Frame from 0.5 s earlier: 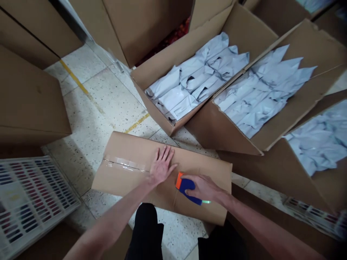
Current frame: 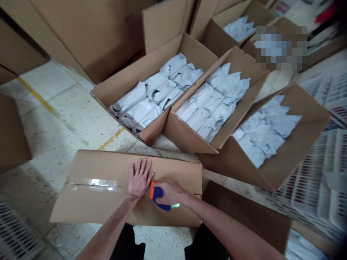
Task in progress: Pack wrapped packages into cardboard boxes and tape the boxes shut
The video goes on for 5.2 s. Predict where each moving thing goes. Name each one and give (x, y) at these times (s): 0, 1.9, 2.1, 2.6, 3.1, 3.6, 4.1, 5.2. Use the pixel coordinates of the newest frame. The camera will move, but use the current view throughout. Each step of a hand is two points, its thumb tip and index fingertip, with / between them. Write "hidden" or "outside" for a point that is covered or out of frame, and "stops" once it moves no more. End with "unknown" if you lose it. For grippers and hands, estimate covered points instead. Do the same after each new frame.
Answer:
blue and orange tape dispenser with green roll: (163, 196) (197, 193) (197, 193) (188, 197) (207, 195) (236, 199) (207, 189) (216, 194)
left hand: (153, 174)/(151, 162) (168, 171)/(167, 161) (168, 171)/(167, 161) (167, 172)/(166, 161) (177, 171)/(170, 162) (180, 170)/(173, 160) (182, 168)/(173, 160) (179, 172)/(172, 163)
right hand: (158, 202)/(154, 192) (213, 182)/(204, 180) (211, 182)/(206, 171) (191, 200)/(180, 192) (215, 200)/(201, 193) (241, 202)/(228, 194) (206, 198)/(198, 190) (220, 198)/(215, 185)

